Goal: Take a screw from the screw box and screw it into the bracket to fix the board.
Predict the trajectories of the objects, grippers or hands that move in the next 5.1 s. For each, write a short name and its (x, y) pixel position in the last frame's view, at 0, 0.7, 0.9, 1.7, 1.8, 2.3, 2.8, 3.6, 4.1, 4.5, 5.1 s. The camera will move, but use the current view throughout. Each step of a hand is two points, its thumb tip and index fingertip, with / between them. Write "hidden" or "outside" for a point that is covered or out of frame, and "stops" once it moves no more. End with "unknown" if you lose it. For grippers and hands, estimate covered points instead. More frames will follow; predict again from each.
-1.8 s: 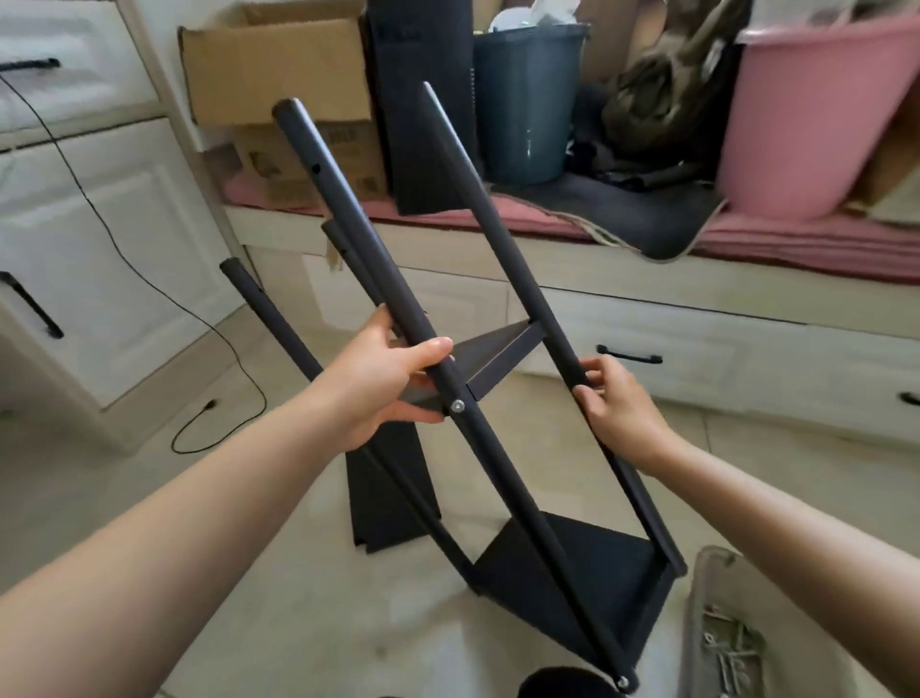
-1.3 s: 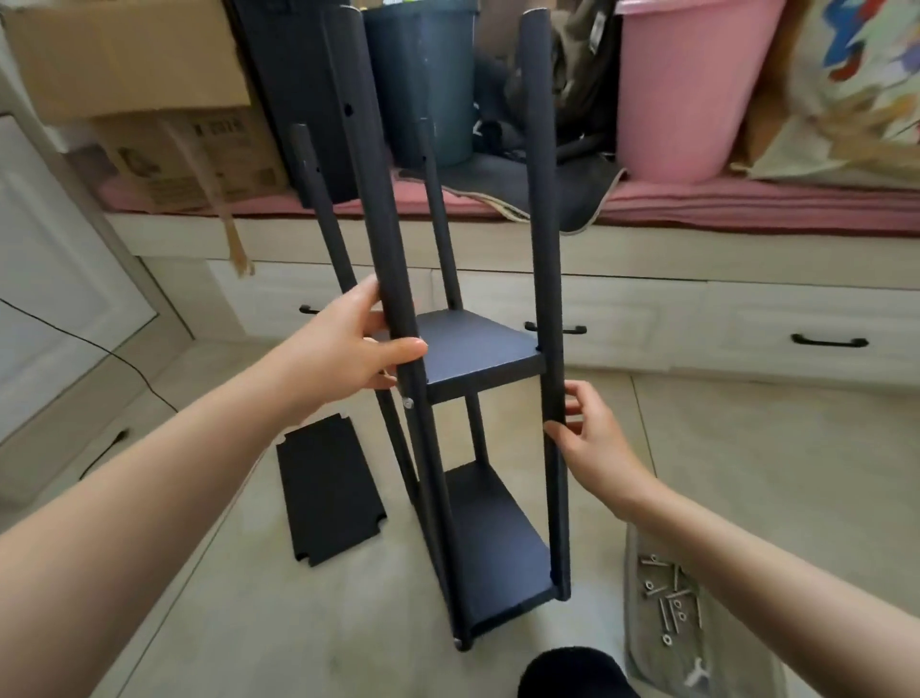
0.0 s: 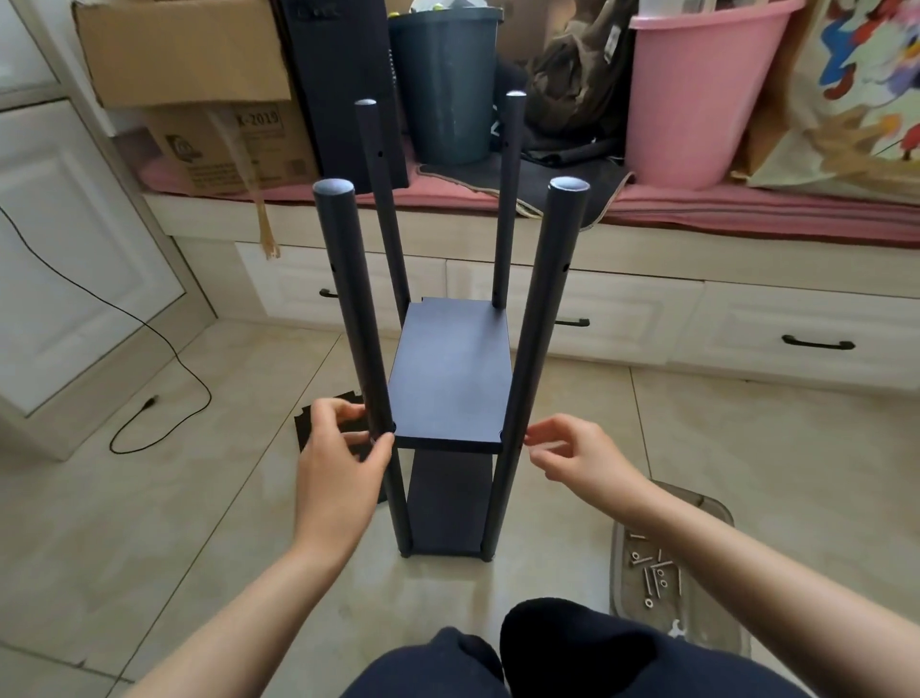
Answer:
left hand: (387, 433)/(360, 417) (486, 440)/(509, 381) (484, 440)/(505, 382) (475, 434)/(493, 380) (475, 434)/(490, 378) (485, 437)/(494, 385) (522, 449)/(501, 381) (458, 444)/(457, 439) (343, 359)/(353, 385) (403, 308)/(388, 302) (407, 280)/(414, 290)
right hand: (535, 452)/(526, 435) (516, 366)/(512, 342) (515, 369)/(512, 346) (508, 363)/(508, 344) (507, 365)/(507, 343) (504, 364)/(507, 339) (509, 367)/(506, 339) (534, 395)/(522, 393) (497, 387)/(497, 389) (472, 356)/(497, 368) (479, 361)/(481, 355)

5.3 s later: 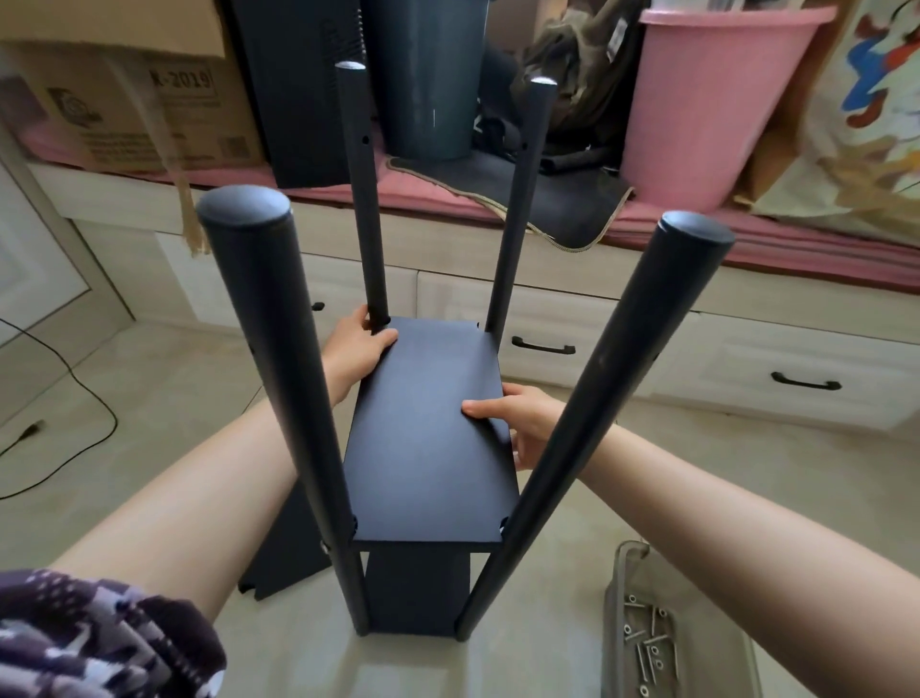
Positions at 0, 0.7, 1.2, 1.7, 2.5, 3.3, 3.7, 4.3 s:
black four-post shelf rack: (430, 427) (431, 428) (434, 428) (433, 430) (433, 427) (443, 435) stops
left hand: (393, 327)/(386, 310) (391, 339)/(389, 322) (381, 336)/(371, 322) (313, 527)/(314, 531) (480, 541)/(503, 463) (485, 551)/(505, 469) stops
right hand: (459, 415)/(463, 406) (471, 355)/(503, 328) (473, 364)/(482, 326) (471, 367)/(479, 347) (495, 374)/(496, 384) (677, 676)/(662, 668) (648, 672)/(651, 675) (641, 661)/(646, 665)

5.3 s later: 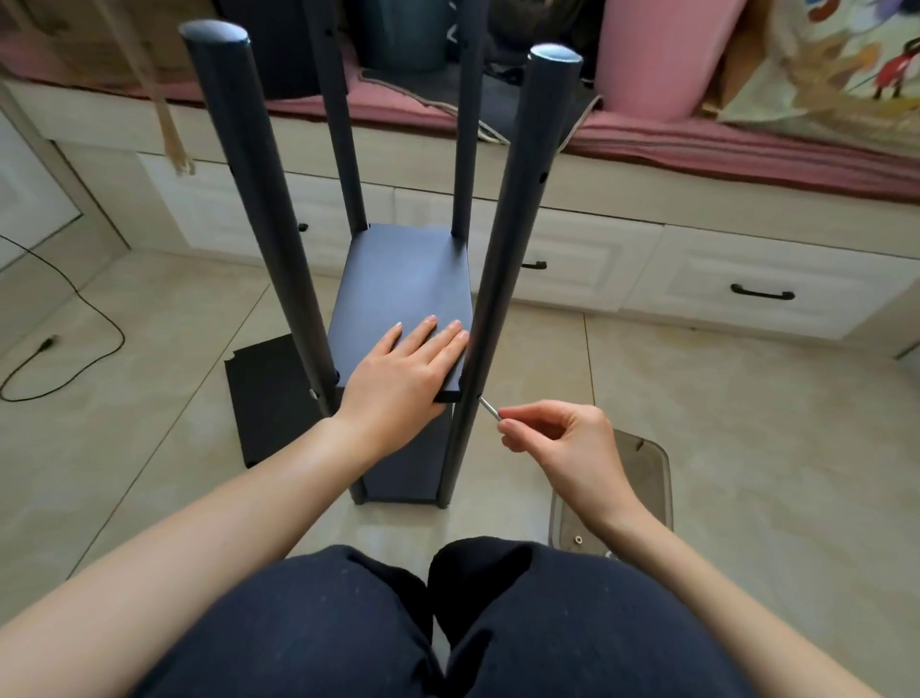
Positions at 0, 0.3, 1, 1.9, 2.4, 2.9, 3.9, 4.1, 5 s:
long silver screw: (490, 410) (493, 407) (492, 408) (482, 400) stops
left hand: (449, 388)/(463, 322) (447, 389)/(461, 324) (448, 390)/(461, 323) (453, 388)/(463, 323) (436, 390)/(452, 344) (439, 396)/(445, 370) (441, 397)/(447, 370) (441, 397)/(447, 370) (438, 389)/(435, 377)
right hand: (501, 427)/(498, 414) (508, 426)/(501, 413) (509, 427)/(501, 413) (487, 408)/(482, 398) (480, 404)/(485, 404) (476, 402)/(486, 402) (479, 398)/(487, 404) (483, 402)/(494, 407) (476, 405)/(462, 366)

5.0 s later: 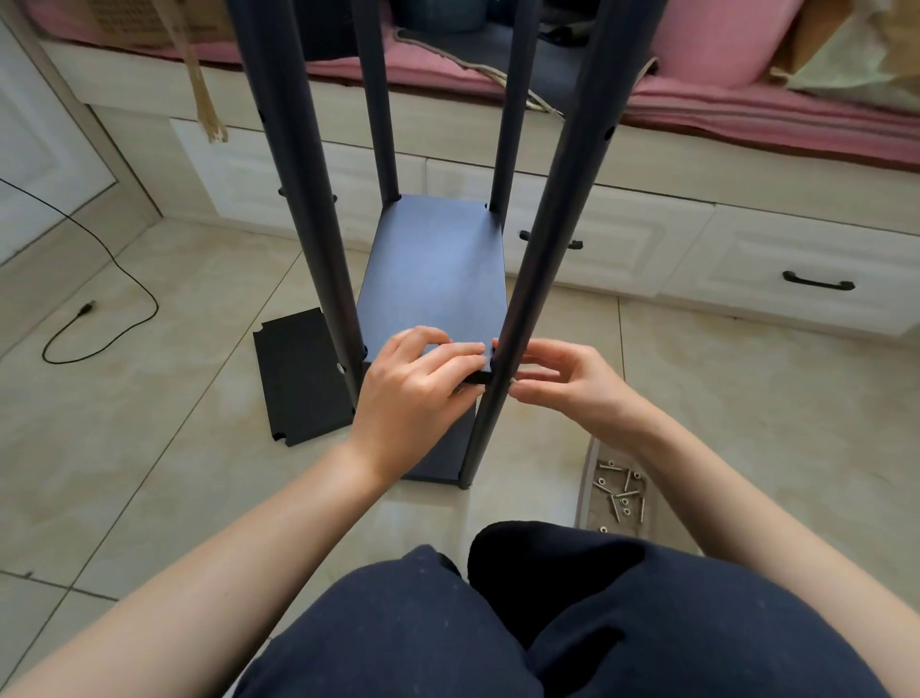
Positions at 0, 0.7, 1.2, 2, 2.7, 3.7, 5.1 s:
left hand: (473, 371)/(470, 359) (490, 361)/(498, 354) (490, 370)/(499, 359) (492, 372)/(498, 368) (489, 370)/(499, 367) (484, 371)/(497, 366) (478, 372)/(492, 370)
right hand: (511, 389)/(497, 348) (511, 388)/(506, 342) (511, 391)/(508, 349) (512, 390)/(524, 381) (518, 392)/(522, 382) (515, 389)/(502, 354) (508, 387)/(501, 358)

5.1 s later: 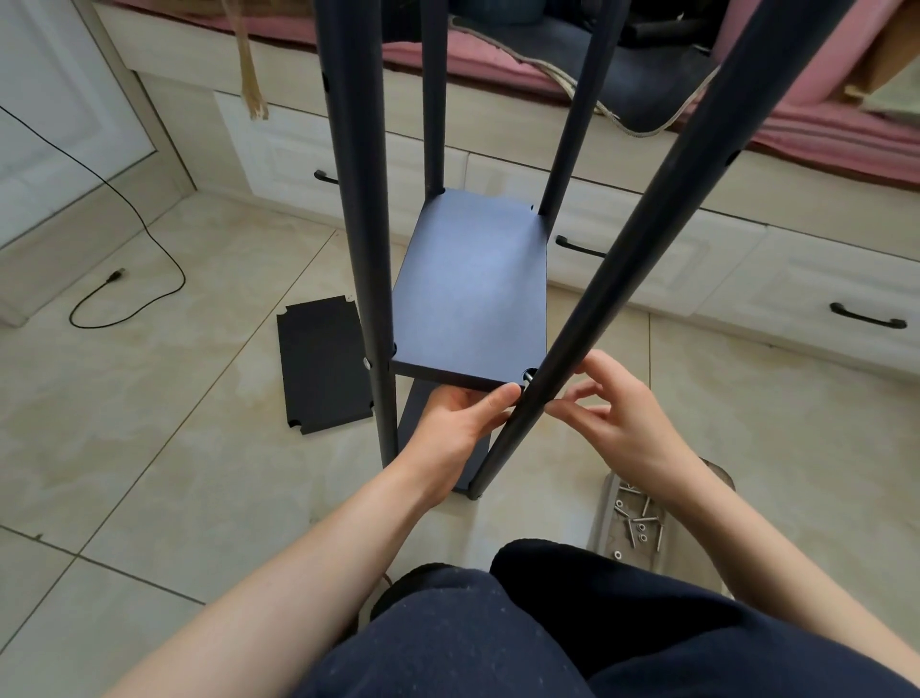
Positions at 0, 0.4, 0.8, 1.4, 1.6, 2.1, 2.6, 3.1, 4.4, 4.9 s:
black four-post shelf rack: (470, 285) (471, 284) (470, 284) (472, 284) (471, 284) (470, 287) (469, 288) (469, 285) (479, 298) (485, 297)
left hand: (513, 384)/(527, 383) (515, 381)/(530, 380) (513, 383)/(529, 380) (520, 381)/(533, 381) (520, 382)/(535, 380) (521, 384)/(533, 368) (506, 416)/(501, 419) (542, 401)/(516, 362) (533, 396)/(496, 346) (531, 393)/(497, 347)
right hand: (545, 402)/(542, 372) (548, 400)/(540, 374) (541, 405)/(535, 377) (541, 408)/(540, 375) (540, 409)/(544, 368) (539, 407)/(530, 360) (534, 409)/(521, 359) (540, 405)/(523, 371) (642, 544)/(637, 541) (639, 552)/(624, 543)

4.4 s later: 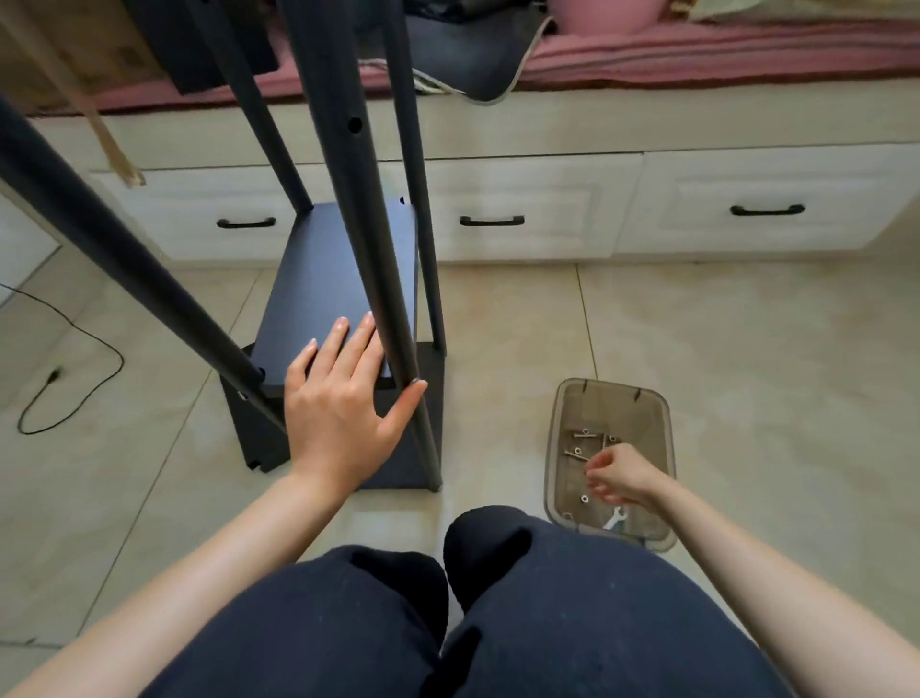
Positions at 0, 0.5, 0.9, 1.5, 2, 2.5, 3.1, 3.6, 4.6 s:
black four-post shelf rack: (338, 299) (342, 297) (341, 297) (326, 293) (321, 292) (191, 342) (115, 455) (137, 511) (167, 507)
small silver nut: hidden hidden hidden (487, 385) (414, 390) (335, 395) (244, 489) (238, 529) (249, 535)
left hand: (412, 375)/(377, 339) (412, 372)/(378, 339) (414, 373)/(381, 342) (424, 376)/(389, 344) (421, 375)/(399, 308) (269, 395)/(207, 324) (149, 531)/(94, 479) (156, 571)/(113, 532) (191, 585)/(130, 584)
right hand: (594, 482)/(591, 481) (602, 490)/(590, 486) (588, 484)/(586, 477) (477, 385)/(484, 382) (420, 382)/(419, 385) (332, 383)/(332, 383) (237, 473)/(242, 470) (229, 512)/(235, 513) (244, 537)/(252, 533)

